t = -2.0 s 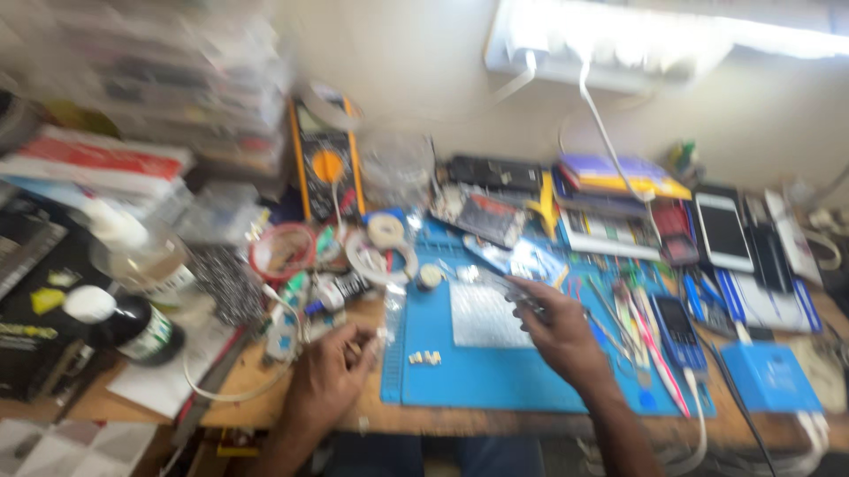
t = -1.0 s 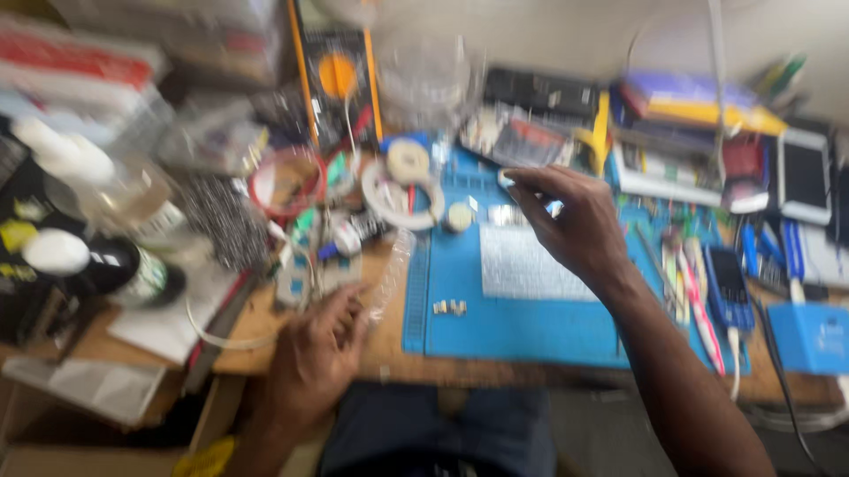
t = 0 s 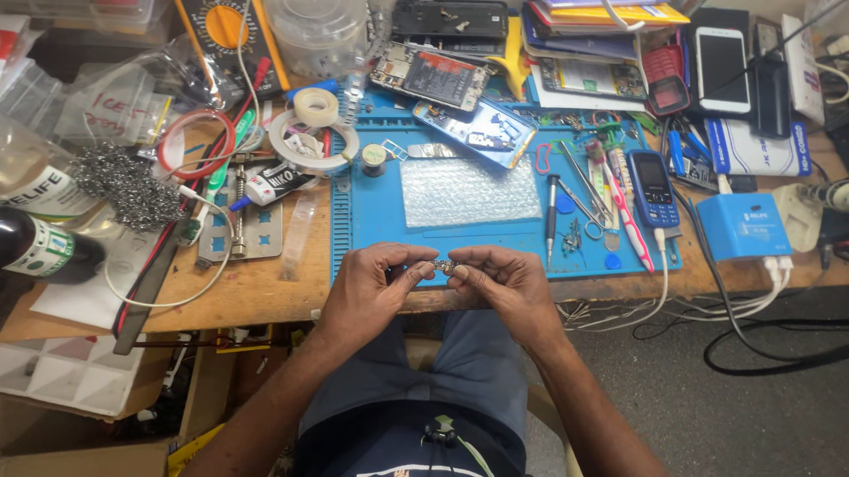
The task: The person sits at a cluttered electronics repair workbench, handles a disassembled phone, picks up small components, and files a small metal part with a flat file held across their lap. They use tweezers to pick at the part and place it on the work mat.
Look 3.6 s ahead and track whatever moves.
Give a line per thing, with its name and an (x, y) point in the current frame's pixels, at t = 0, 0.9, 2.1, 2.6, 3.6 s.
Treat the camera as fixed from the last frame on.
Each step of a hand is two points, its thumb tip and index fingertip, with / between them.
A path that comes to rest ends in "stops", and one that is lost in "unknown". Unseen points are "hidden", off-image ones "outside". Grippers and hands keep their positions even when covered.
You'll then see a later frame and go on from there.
small circuit board: (444, 266) (482, 301) (519, 297) (524, 261) (515, 291)
flat metal file: (146, 289) (146, 289) (146, 289) (160, 273) (215, 413)
left hand: (431, 268)/(436, 254) (469, 305)/(471, 293) (492, 322)/(518, 301) (153, 330)/(122, 321) (189, 418)/(170, 378)
right hand: (462, 271)/(453, 255) (498, 313)/(493, 292) (530, 331)/(537, 316) (527, 273)/(526, 265) (521, 314)/(526, 303)

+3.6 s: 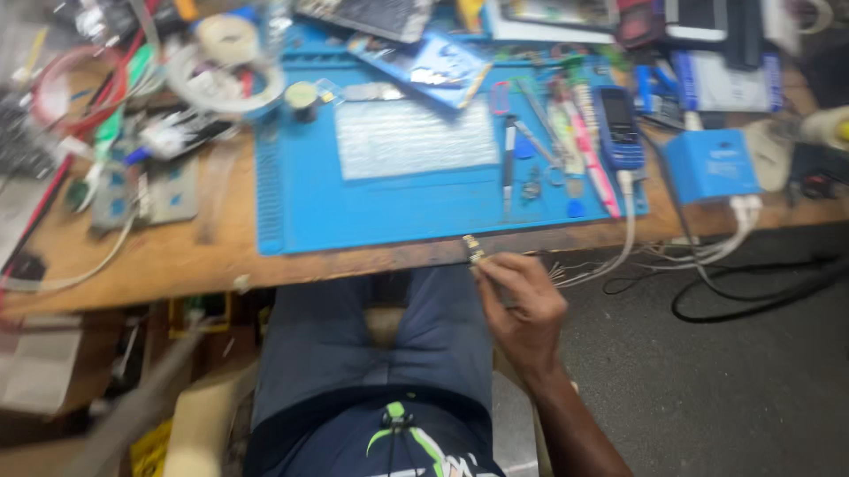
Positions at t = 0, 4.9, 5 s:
flat metal file: (139, 401) (399, 278) (399, 278)
left hand: (104, 410)/(77, 367) (265, 250)/(239, 208) (264, 254)/(239, 211)
right hand: (480, 271)/(484, 259) (675, 93)/(675, 83) (630, 108)/(628, 99)

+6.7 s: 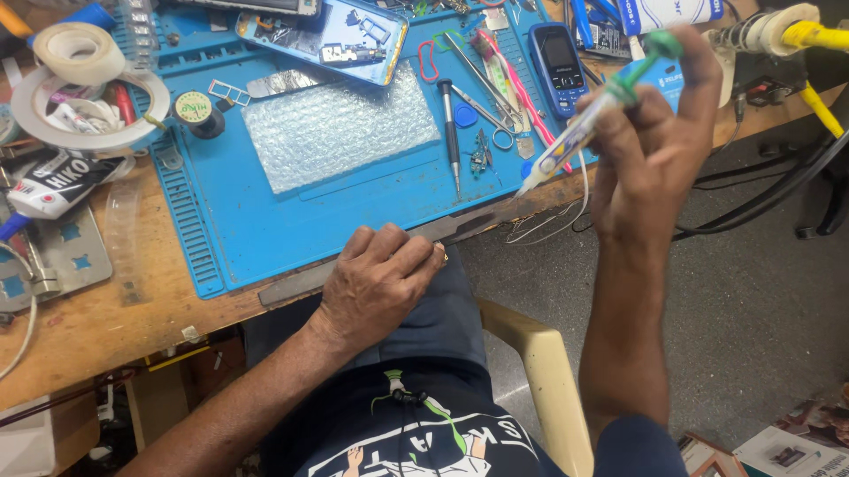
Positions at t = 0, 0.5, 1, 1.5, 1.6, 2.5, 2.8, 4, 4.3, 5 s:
flux syringe with green plunger: (592, 117) (575, 202) (551, 226) (519, 248) (520, 249) (521, 249) (520, 251) (509, 243) (515, 242) (519, 248)
left hand: (433, 264)/(433, 252) (410, 262)/(415, 234) (381, 267)/(388, 235) (225, 241)/(177, 209) stops
right hand: (602, 107)/(680, 37) (601, 200)/(678, 158) (592, 222)/(622, 182) (623, 218)/(553, 234) (623, 222)/(551, 236) (624, 226)/(551, 238) (619, 229)/(548, 240) (601, 217)/(535, 233) (610, 220)/(538, 232) (610, 225)/(539, 239)

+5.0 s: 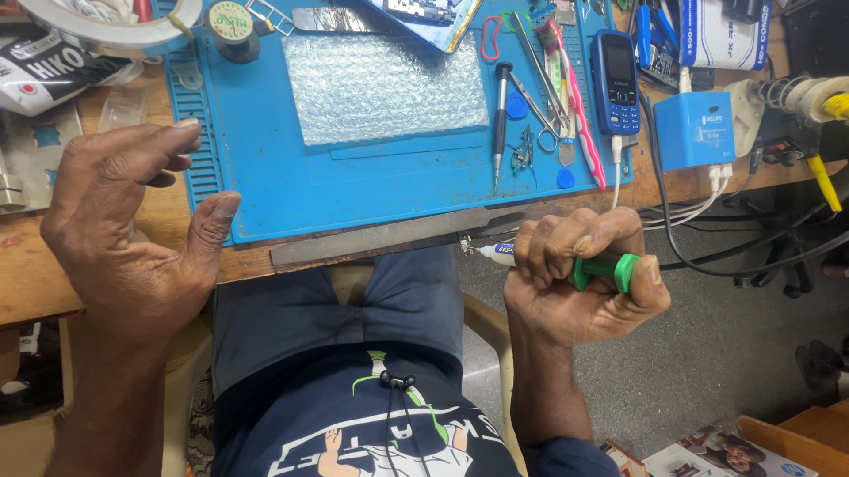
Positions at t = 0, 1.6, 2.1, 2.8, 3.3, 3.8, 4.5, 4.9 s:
flux syringe with green plunger: (552, 261) (586, 57) stops
hot air gun handpiece: hidden outside outside (633, 241) (442, 329) (396, 285) (404, 275) (423, 266)
right hand: (656, 259)/(581, 257) outside unknown

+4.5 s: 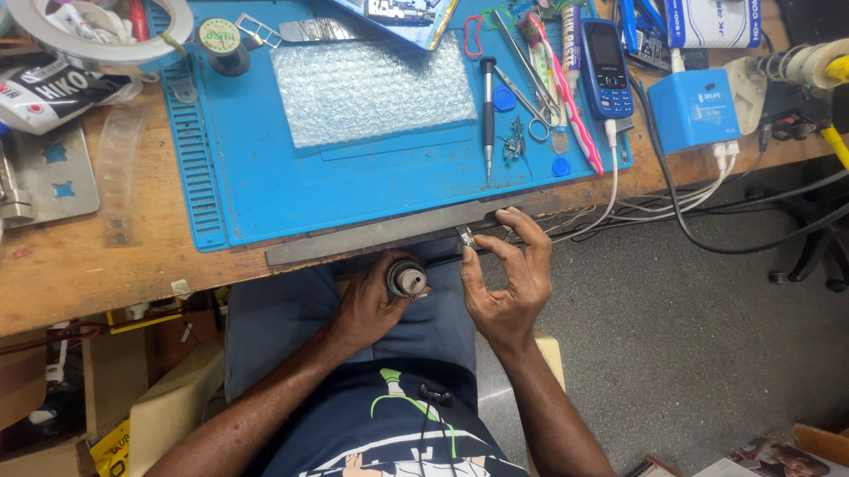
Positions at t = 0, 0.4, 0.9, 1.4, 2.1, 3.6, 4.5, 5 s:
hot air gun handpiece: (407, 280) (427, 271) (431, 258) stops
left hand: (424, 293)/(416, 264) (432, 287)/(427, 253) (435, 275)/(423, 241) (437, 275)/(426, 244) stops
right hand: (466, 250)/(477, 237) (500, 260)/(503, 239) stops

